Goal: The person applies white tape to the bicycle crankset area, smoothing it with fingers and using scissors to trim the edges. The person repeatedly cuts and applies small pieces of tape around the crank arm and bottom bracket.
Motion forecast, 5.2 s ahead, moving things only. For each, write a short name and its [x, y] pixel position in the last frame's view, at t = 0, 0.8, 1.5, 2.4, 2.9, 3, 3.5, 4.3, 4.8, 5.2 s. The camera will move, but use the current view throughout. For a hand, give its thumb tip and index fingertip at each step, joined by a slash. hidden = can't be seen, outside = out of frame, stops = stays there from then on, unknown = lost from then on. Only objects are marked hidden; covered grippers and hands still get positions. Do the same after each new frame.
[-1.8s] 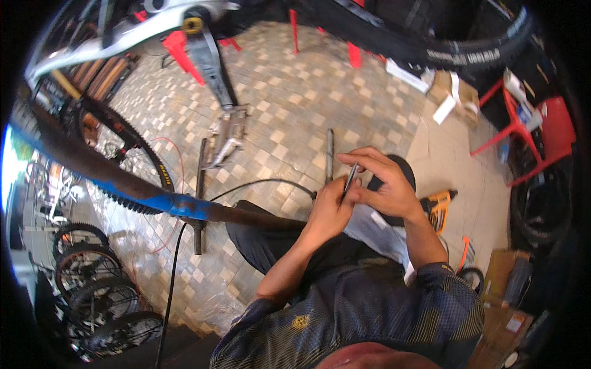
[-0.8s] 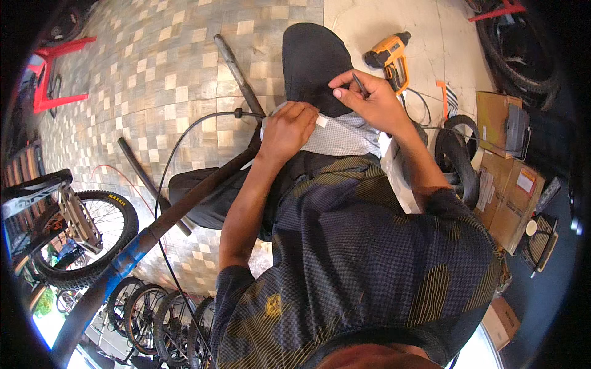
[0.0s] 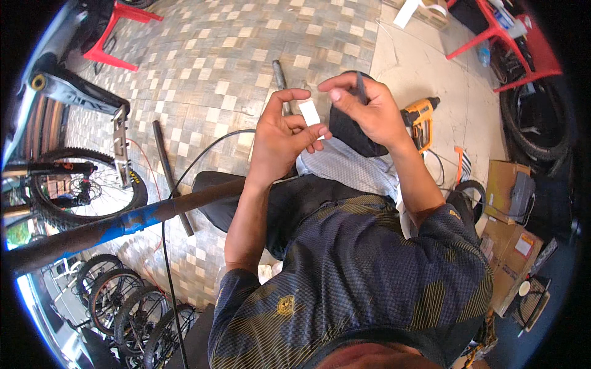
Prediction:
black-handled scissors: [363, 96] [326, 139] [316, 91] [270, 113] [268, 115] [270, 114] [274, 105] [281, 113] [284, 92] [288, 86]
small piece of white tape: [309, 113] [273, 119] [262, 118] [216, 105] [212, 107] [213, 105] [208, 100] [214, 103] [226, 90] [225, 81]
left hand: [324, 128]/[305, 96] [258, 120]/[265, 109] [258, 113]/[258, 110] [229, 110]/[222, 100] [225, 108]/[218, 100] [226, 106]/[220, 99] [213, 107]/[213, 99] [220, 105]/[216, 98] [219, 102]/[220, 96] [219, 99]/[217, 90]
right hand: [330, 97]/[323, 91] [289, 137]/[287, 134] [272, 116]/[267, 105] [240, 109]/[232, 99] [236, 113]/[229, 104] [236, 112]/[229, 103] [232, 109]/[223, 93] [234, 109]/[226, 97] [240, 79]/[241, 78] [235, 77]/[235, 64]

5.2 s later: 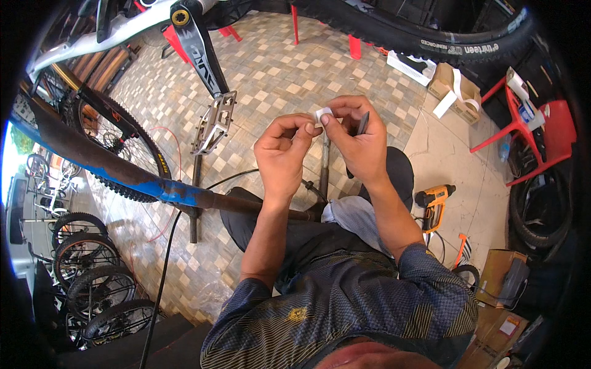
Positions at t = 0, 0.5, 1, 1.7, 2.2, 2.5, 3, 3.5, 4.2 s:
black-handled scissors: [358, 137] [358, 136] [341, 109] outside hidden hidden hidden hidden hidden
small piece of white tape: [323, 115] [323, 107] [303, 80] outside outside outside outside outside outside
left hand: [307, 126]/[308, 119] [314, 123]/[311, 113] [293, 87]/[294, 76] outside outside outside outside outside outside
right hand: [325, 116]/[328, 107] [324, 116]/[326, 108] [307, 86]/[307, 84] outside outside outside outside outside outside

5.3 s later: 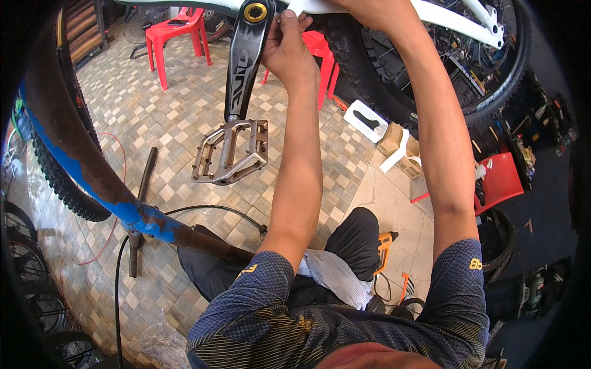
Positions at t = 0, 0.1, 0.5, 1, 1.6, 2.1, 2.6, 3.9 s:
left hand: [285, 10]/[286, 10] [284, 11]/[286, 10] [284, 12]/[288, 10] [285, 13]/[288, 12] [286, 15]/[283, 13] [282, 19]/[275, 13] [274, 21]/[290, 17] [282, 15]/[296, 17]
right hand: outside outside outside outside outside outside [294, 23]/[296, 21] [293, 24]/[292, 25]

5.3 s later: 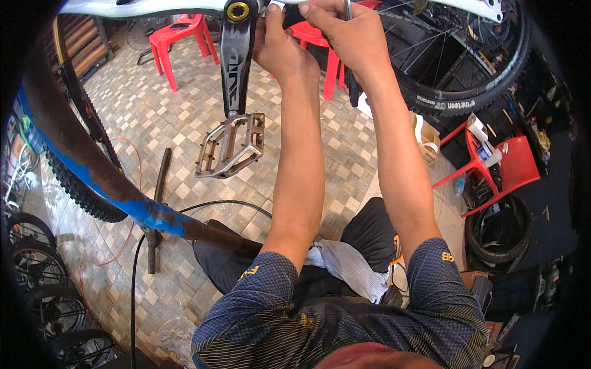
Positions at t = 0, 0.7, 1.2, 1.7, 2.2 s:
left hand: [272, 10]/[265, 10] [272, 7]/[268, 3] [275, 2]/outside [275, 6]/[268, 8] [274, 7]/[269, 10]
right hand: [304, 7]/[305, 15] outside outside outside outside

